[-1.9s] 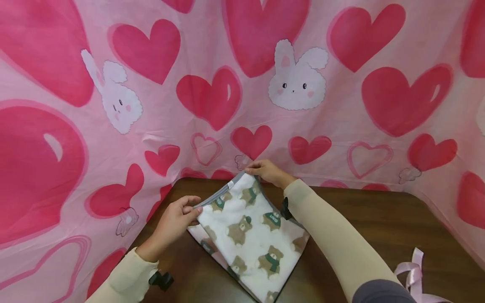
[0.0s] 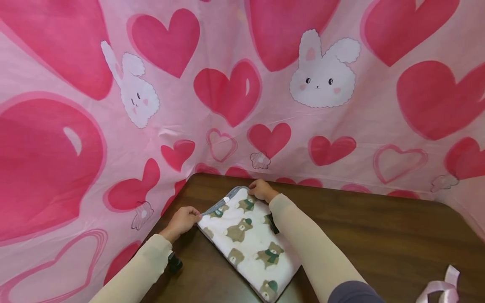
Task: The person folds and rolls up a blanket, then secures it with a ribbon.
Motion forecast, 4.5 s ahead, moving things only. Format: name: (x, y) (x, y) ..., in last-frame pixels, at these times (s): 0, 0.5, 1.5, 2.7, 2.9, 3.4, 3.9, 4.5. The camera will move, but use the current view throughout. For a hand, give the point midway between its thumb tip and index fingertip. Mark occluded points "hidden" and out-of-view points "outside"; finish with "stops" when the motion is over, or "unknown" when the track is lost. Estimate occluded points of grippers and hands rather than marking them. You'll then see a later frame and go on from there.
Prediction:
white bear-print blanket: (248, 239) (246, 235) (248, 236) (253, 238) (253, 238) (253, 237) (251, 236) (259, 233)
left hand: (199, 218) (195, 217) (196, 220) (251, 261) (265, 274) (276, 299) (269, 299) (262, 286)
right hand: (248, 192) (244, 186) (253, 196) (295, 221) (300, 230) (304, 239) (304, 240) (321, 253)

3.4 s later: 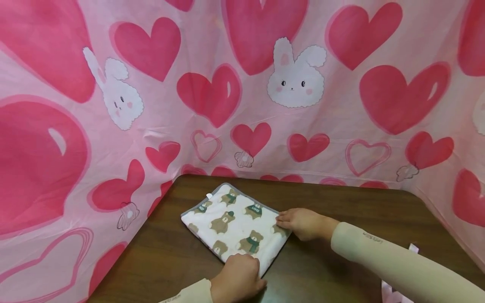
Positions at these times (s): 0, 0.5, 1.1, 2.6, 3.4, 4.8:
white bear-print blanket: (237, 229) (235, 228) (242, 225) (255, 235) (255, 236) (261, 232)
left hand: (258, 284) (252, 284) (246, 273) (208, 213) (214, 205) (236, 188)
right hand: (284, 229) (285, 230) (300, 241) (301, 238) (305, 254) (308, 278)

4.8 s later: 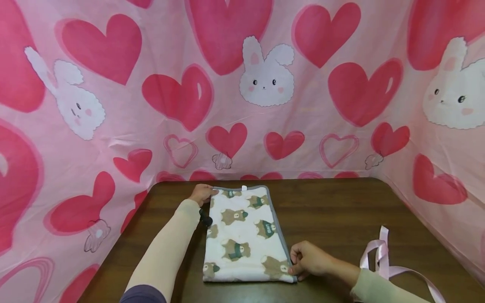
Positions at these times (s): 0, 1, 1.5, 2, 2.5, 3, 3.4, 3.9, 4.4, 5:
left hand: (216, 192) (224, 188) (224, 189) (222, 191) (220, 204) (224, 234) (231, 273) (226, 279) (221, 280) (218, 280)
right hand: (293, 273) (296, 278) (295, 276) (297, 275) (299, 275) (294, 267) (285, 276) stops

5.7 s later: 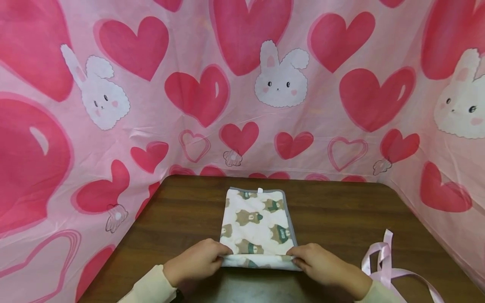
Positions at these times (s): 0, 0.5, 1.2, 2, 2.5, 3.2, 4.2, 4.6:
left hand: (227, 264) (227, 259) (229, 245) (231, 244) (231, 244) (228, 248) (230, 258) (229, 254)
right hand: (290, 265) (289, 260) (287, 244) (284, 243) (285, 244) (292, 249) (292, 260) (292, 254)

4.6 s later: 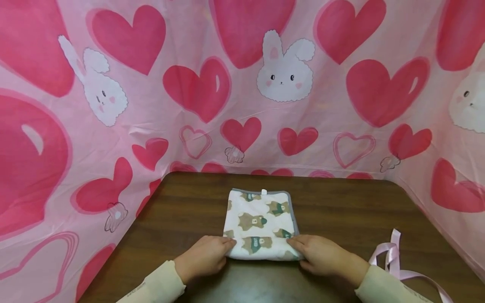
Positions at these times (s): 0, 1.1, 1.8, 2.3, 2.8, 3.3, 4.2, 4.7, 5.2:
white bear-print blanket: (261, 226) (262, 230) (263, 234) stops
left hand: (231, 254) (230, 254) (229, 249) (231, 245) (230, 245) (229, 242) (229, 243) (230, 247) (231, 254)
right hand: (296, 255) (298, 253) (299, 249) (300, 248) (297, 247) (295, 241) (299, 243) (298, 245) (296, 247)

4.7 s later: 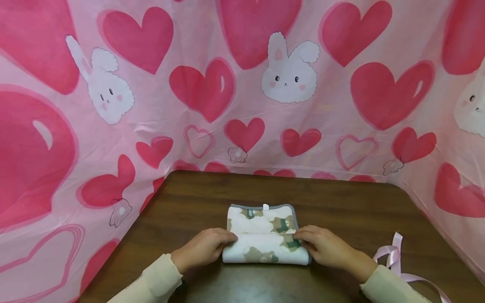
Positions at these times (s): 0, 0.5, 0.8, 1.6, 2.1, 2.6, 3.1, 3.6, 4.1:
white bear-print blanket: (264, 236) (264, 235) (264, 234) (264, 232) (266, 234) (266, 238) (267, 242) (267, 246) (267, 251)
left hand: (231, 246) (232, 253) (236, 255) (234, 251) stops
right hand: (299, 245) (297, 248) (295, 253) (296, 250) (299, 249) (301, 250) (301, 254) stops

